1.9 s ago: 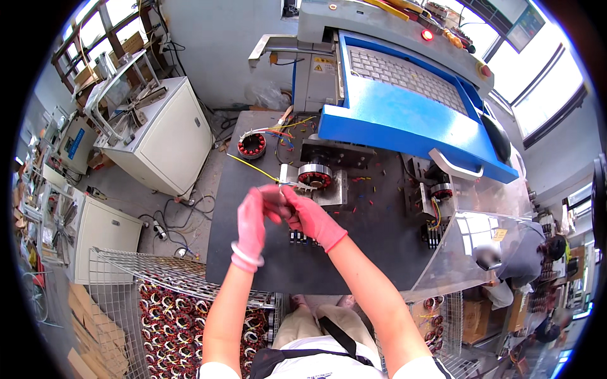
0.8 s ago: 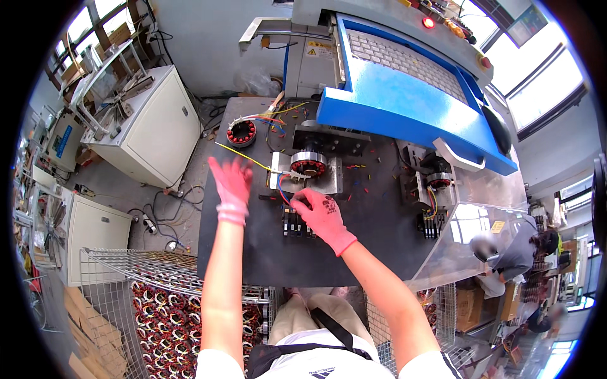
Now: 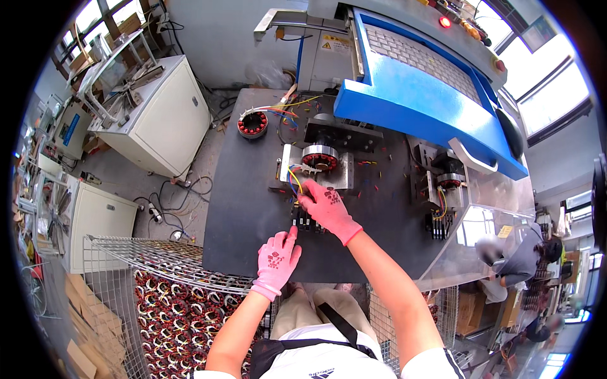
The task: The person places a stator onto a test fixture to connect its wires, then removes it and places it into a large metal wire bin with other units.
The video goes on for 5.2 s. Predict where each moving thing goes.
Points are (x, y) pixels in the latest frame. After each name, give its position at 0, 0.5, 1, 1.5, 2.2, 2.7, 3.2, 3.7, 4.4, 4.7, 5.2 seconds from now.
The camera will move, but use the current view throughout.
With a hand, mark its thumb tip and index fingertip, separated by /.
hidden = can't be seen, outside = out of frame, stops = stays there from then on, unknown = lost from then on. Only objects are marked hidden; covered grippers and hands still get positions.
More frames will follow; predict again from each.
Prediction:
red-wound stator with colored wires: (450, 180) (450, 180) (450, 180) (450, 180) (450, 180) (450, 180) (443, 232) (413, 335) outside outside (220, 349)
clear sliding safety cover: (479, 232) (479, 232) (470, 221) (405, 217) (321, 223) (311, 231) stops
left hand: (298, 250)/(294, 229) (280, 237)/(273, 219) (267, 242)/(262, 233) (353, 310)/(345, 302) (416, 287)/(417, 269) (427, 256)/(426, 238) (433, 260)/(428, 244) (393, 335)/(411, 315) outside outside outside
right hand: (301, 198)/(305, 194) (298, 200)/(302, 194) (514, 256)/(519, 250) (453, 279)/(447, 276) (394, 294)/(386, 285) (436, 215)/(430, 202) (453, 228)/(451, 212) (427, 296)/(415, 292) outside outside (227, 352)/(226, 351)

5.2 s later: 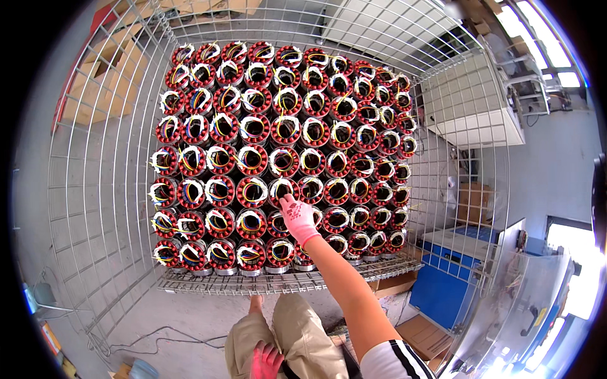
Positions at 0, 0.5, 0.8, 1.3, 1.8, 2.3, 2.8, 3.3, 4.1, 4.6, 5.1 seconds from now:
red-wound stator with colored wires: hidden hidden hidden hidden outside outside outside (294, 376) (294, 376) (294, 376) (301, 369)
red-wound stator with colored wires: hidden hidden hidden hidden hidden hidden hidden (283, 365) (317, 353) stops
red-wound stator with colored wires: hidden hidden hidden hidden outside outside outside outside (285, 376) (294, 366) (294, 366)
left hand: (254, 353)/(262, 343) (256, 346)/(266, 336) (259, 340)/(270, 330) (369, 377)/(373, 364) outside stops
right hand: (284, 207)/(284, 204) (275, 212)/(280, 199) (328, 268)/(332, 259) outside outside outside outside (296, 363)/(293, 363) (289, 372)/(283, 373) outside (311, 366)/(308, 368)

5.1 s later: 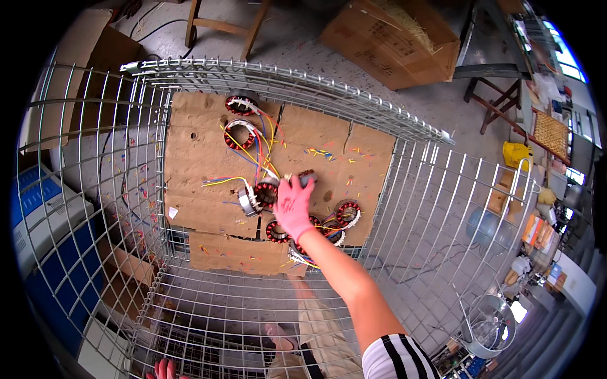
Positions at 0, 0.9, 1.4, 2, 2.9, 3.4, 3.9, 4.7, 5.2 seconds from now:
red-wound stator with colored wires: (348, 213) (356, 305) outside hidden hidden hidden hidden hidden hidden
red-wound stator with colored wires: (301, 182) (293, 221) hidden hidden hidden hidden hidden hidden hidden
left hand: (183, 376)/(170, 363) (193, 373)/(173, 366) outside outside outside unknown
right hand: (275, 205)/(284, 189) (366, 290)/(376, 269) outside unknown

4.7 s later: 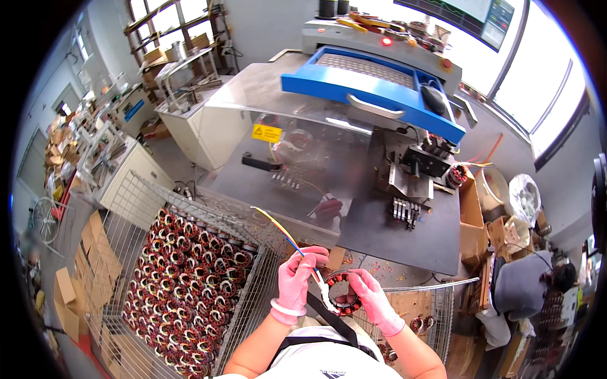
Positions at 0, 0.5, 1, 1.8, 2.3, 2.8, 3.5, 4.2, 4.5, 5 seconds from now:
red-wound stator with colored wires: (342, 292) (301, 319) (300, 320) (350, 314) (401, 285) (426, 227) (416, 171) stops
left hand: (313, 258)/(323, 256) (260, 281)/(271, 278) (230, 269)/(249, 265) (241, 282)/(238, 284) (357, 219)/(358, 231) (370, 214)/(368, 214) (390, 210)/(393, 204) (395, 245)/(397, 224) (391, 246)/(392, 229) (367, 148)/(369, 148)
right hand: (354, 273)/(343, 277) (308, 303)/(309, 297) (305, 309)/(309, 299) (358, 308)/(362, 296) (403, 283)/(407, 271) (421, 231)/(427, 219) (416, 176)/(421, 163) (404, 200)/(406, 198) (400, 203)/(403, 201) (405, 186)/(397, 192)

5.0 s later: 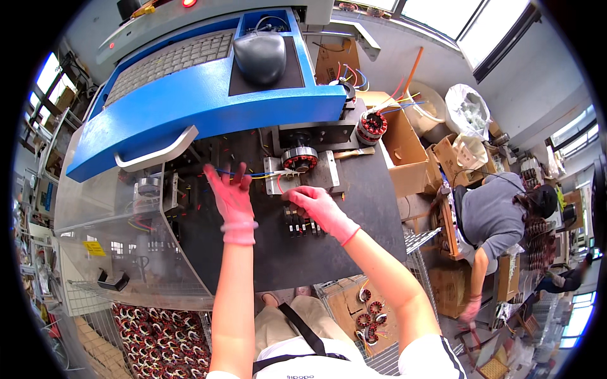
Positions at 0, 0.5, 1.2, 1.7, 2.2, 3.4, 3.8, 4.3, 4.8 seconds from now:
clear sliding safety cover: (125, 242) (125, 242) (125, 242) (125, 242) (125, 242) (125, 242) (113, 237) (167, 226) (316, 201)
left hand: (214, 172)/(225, 162) (315, 260)/(304, 234) (277, 223)/(275, 214) (296, 252)/(295, 234) (304, 260)/(296, 236) (270, 303)/(261, 274) (210, 304)/(187, 268) (148, 317)/(130, 304) (164, 270)/(150, 255)
right hand: (292, 192)/(286, 200) (302, 203)/(305, 201) (297, 206)/(301, 199) (282, 206)/(285, 213) (297, 210)/(304, 206) (312, 177)/(317, 158) (209, 277)/(203, 262) (262, 279)/(258, 273) (430, 236)/(415, 240)

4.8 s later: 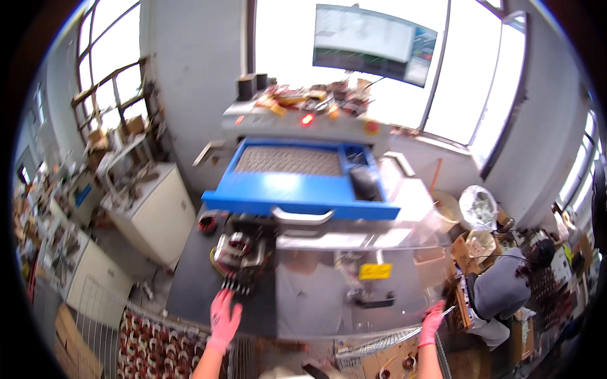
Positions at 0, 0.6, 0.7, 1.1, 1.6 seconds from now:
red-wound stator with colored wires: (237, 244) (237, 244) (237, 244) (238, 247) (223, 316)
left hand: (240, 308)/(231, 293) (239, 311)/(236, 296) (240, 311)/(238, 297) (242, 312)/(240, 297) (203, 322)/(219, 310)
right hand: (445, 304)/(433, 310) (320, 297)/(320, 282) (241, 294)/(244, 274) (234, 256)/(236, 246) (226, 306)/(226, 293)

